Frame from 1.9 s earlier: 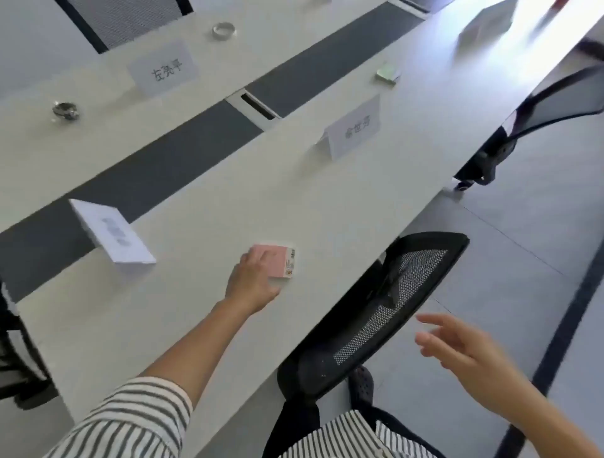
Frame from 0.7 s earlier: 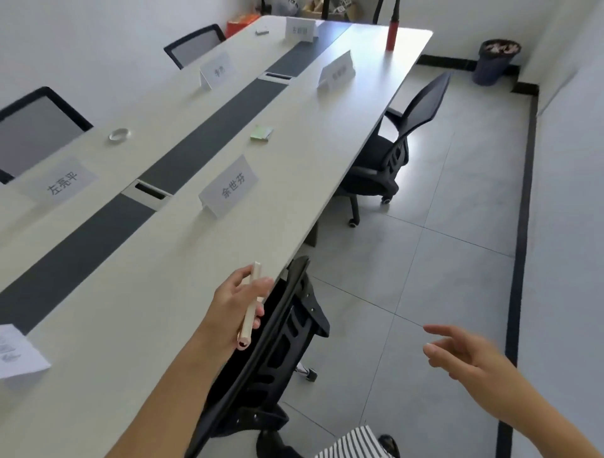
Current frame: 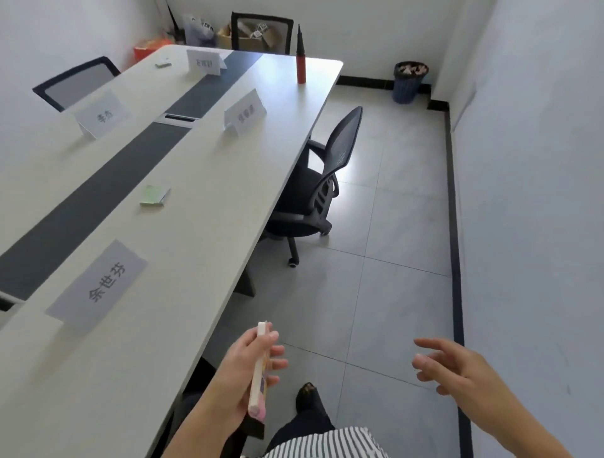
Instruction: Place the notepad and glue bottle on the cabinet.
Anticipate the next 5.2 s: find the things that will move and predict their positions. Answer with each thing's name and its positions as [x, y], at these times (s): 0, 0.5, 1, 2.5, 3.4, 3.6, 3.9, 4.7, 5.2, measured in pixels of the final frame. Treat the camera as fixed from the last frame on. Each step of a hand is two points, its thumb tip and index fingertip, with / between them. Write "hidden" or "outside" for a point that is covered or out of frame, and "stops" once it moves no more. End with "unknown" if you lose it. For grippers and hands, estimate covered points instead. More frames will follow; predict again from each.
pink spiral notepad: [259, 371] [241, 230] [216, 212] [149, 192] [395, 131] [409, 110] [415, 86] [396, 58] [351, 52]
green sticky note pad: [155, 195] [155, 195] [155, 195] [202, 157] [400, 102] [411, 99] [415, 77] [388, 56] [343, 51]
left hand: [281, 338]/[281, 333] [252, 202]/[251, 213] [211, 188]/[207, 204] [143, 174]/[149, 180] [380, 101]/[399, 110] [401, 74]/[410, 92] [409, 57]/[408, 72] [380, 44]/[386, 49] [332, 44]/[339, 44]
right hand: [415, 361]/[410, 347] [352, 212]/[348, 207] [266, 143]/[262, 145] [187, 148]/[192, 150] [404, 91]/[408, 86] [414, 84]/[416, 79] [424, 67]/[425, 68] [421, 38]/[421, 41] [371, 35]/[370, 35]

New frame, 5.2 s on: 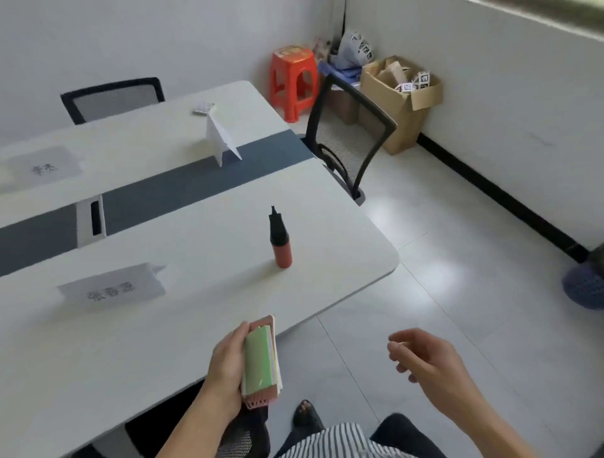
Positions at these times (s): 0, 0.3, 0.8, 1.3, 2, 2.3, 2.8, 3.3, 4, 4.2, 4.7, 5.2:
pink spiral notepad: [266, 382] [245, 341] [287, 337] [326, 416] outside outside hidden hidden hidden hidden hidden hidden
green sticky note pad: [257, 360] [233, 326] [270, 339] [310, 427] outside outside hidden hidden hidden hidden hidden hidden
red bottle with black nozzle: [280, 242] [280, 242] [280, 242] [274, 250] outside outside outside hidden hidden hidden hidden hidden
left hand: [252, 322]/[273, 329] [218, 294]/[235, 298] [238, 324]/[252, 308] [263, 421]/[278, 404] outside unknown
right hand: [391, 349]/[388, 348] [342, 285]/[341, 280] [276, 248]/[268, 222] [271, 260]/[260, 247] outside outside unknown

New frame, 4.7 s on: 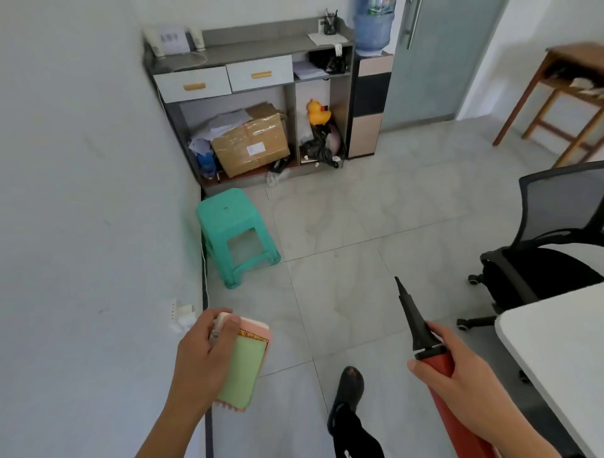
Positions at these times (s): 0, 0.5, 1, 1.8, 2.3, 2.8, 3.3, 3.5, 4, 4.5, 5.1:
pink spiral notepad: [253, 332] [248, 187] [235, 101] [238, 64] [231, 39] [223, 42] [227, 39] [234, 37] [236, 46] [241, 47] [236, 44]
green sticky note pad: [242, 371] [247, 200] [232, 109] [238, 65] [229, 41] [224, 41] [228, 41] [236, 41] stops
red bottle with black nozzle: [439, 370] [349, 156] [313, 96] [285, 47] [266, 29] [246, 12] [244, 22] stops
left hand: [232, 314]/[239, 318] [233, 176]/[239, 180] [225, 92]/[229, 95] [231, 58]/[234, 59] [225, 33]/[227, 35] [218, 36]/[220, 38] [221, 36]/[224, 38] [228, 34]/[228, 37] [240, 44]/[236, 43] [238, 42]/[235, 41] [236, 43]/[238, 47]
right hand: [407, 360]/[416, 321] [333, 158]/[336, 143] [301, 97]/[307, 89] [278, 49]/[279, 42] [260, 30]/[262, 26] [241, 13]/[245, 9] [240, 23]/[245, 20] [240, 22]/[246, 21] [241, 23]/[245, 21] [241, 23]/[245, 21] [259, 37]/[263, 39]

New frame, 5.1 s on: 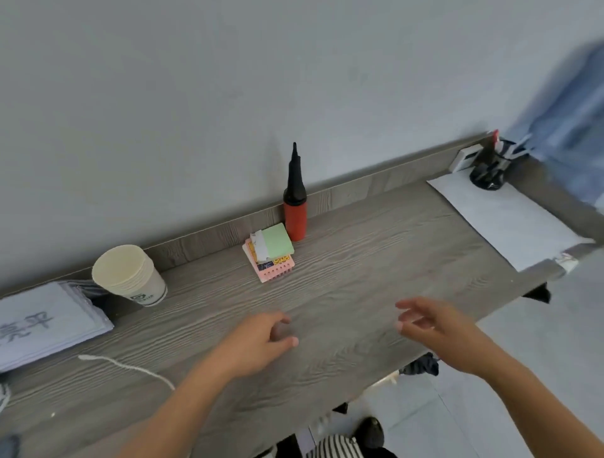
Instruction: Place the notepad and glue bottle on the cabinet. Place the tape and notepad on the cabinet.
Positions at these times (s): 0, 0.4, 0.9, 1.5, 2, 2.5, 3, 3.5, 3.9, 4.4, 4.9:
left hand: [300, 338]/[295, 321] [425, 401]/[425, 394] outside outside outside outside outside outside unknown
right hand: [394, 325]/[392, 307] outside outside outside outside outside outside unknown

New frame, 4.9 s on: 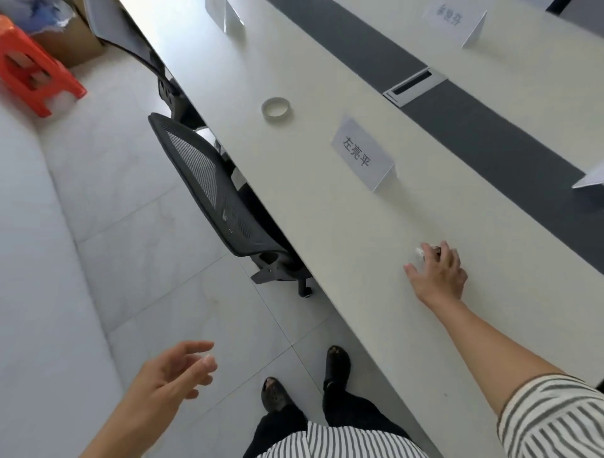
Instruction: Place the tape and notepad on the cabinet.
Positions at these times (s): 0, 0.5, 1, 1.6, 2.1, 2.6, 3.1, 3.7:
black tape roll in clear wrapper: [434, 253] [339, 242] [52, 321] outside outside [11, 51] [71, 16] [112, 0]
white tape roll: [276, 109] [276, 109] [276, 109] [276, 109] [276, 109] [276, 109] [276, 107] [293, 113]
left hand: [221, 372]/[217, 351] [201, 316]/[205, 304] [37, 314]/[41, 302] outside outside [34, 41]/[28, 47] [93, 12]/[88, 18] outside/[128, 5]
right hand: [409, 267]/[424, 250] [339, 220]/[333, 230] [72, 300]/[66, 298] [6, 232]/[9, 232] [74, 117]/[81, 118] [121, 73]/[122, 72] [235, 80]/[255, 82] [260, 81]/[288, 89]

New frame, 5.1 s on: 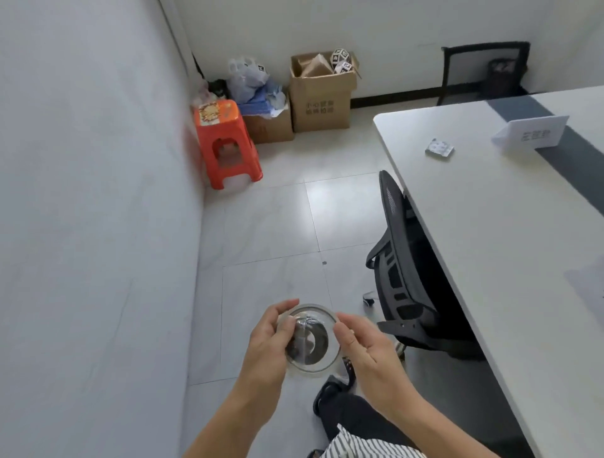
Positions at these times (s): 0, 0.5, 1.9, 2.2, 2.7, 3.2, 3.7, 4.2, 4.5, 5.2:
black tape roll in clear wrapper: [307, 341] [281, 198] [343, 77] [345, 66] [326, 51] [319, 77] [274, 141] [318, 266] [304, 424] outside
white tape roll: [311, 339] [283, 198] [343, 78] [346, 67] [326, 52] [319, 78] [272, 141] [315, 266] [299, 422] outside
yellow sticky note pad: [440, 149] [440, 149] [436, 148] [435, 137] [376, 84] [305, 97] [205, 193] [193, 304] [136, 416] hidden
left hand: [292, 315]/[304, 304] [277, 165]/[283, 184] [353, 68]/[351, 75] [357, 57]/[356, 63] [342, 43]/[338, 49] [339, 70]/[331, 82] [286, 147]/[281, 152] [331, 295]/[319, 287] outside unknown
right hand: [335, 324]/[322, 318] [300, 188]/[295, 196] [424, 145]/[441, 139] [423, 122]/[443, 134] [384, 64]/[386, 71] [313, 77]/[323, 91] [212, 193]/[224, 195] [195, 315]/[208, 322] [134, 445]/outside unknown

